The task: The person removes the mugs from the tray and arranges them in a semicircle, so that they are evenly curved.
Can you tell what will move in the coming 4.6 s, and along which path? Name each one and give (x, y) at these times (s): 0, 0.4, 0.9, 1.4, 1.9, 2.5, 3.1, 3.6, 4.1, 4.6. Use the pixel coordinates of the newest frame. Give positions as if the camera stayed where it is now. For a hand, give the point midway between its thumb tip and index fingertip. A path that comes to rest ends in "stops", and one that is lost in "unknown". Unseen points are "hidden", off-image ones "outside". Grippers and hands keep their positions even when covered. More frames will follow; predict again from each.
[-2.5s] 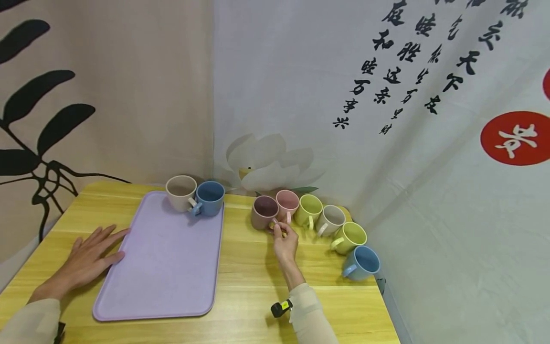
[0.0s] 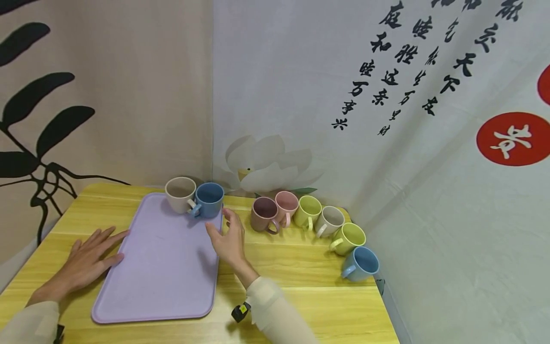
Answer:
blue mug: (210, 199) (210, 199) (210, 199) (210, 198) (209, 198) (210, 200) (212, 202) (218, 205) (233, 215) (239, 225)
right hand: (210, 215) (197, 216) (188, 212) (187, 213) (191, 215) (200, 218) (208, 220) (218, 225) (236, 235) (246, 241)

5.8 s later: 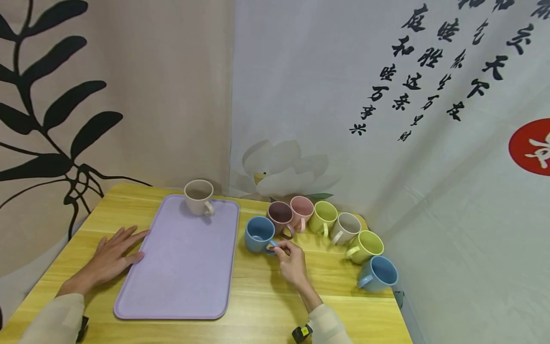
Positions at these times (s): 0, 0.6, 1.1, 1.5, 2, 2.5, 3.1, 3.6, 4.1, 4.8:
right hand: (270, 247) (275, 241) (275, 239) (275, 238) (274, 232) (255, 222) (217, 216) (202, 214) stops

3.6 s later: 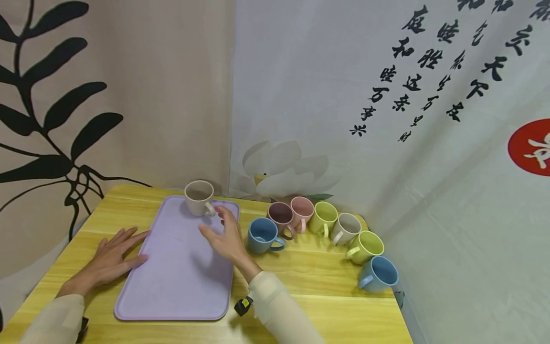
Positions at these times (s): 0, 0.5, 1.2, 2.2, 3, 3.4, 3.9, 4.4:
beige mug: (199, 198) (199, 198) (200, 199) (199, 216) (211, 244) (234, 254) (253, 262) hidden
right hand: (203, 215) (203, 213) (200, 214) (206, 230) (227, 255) (249, 264) (268, 270) unknown

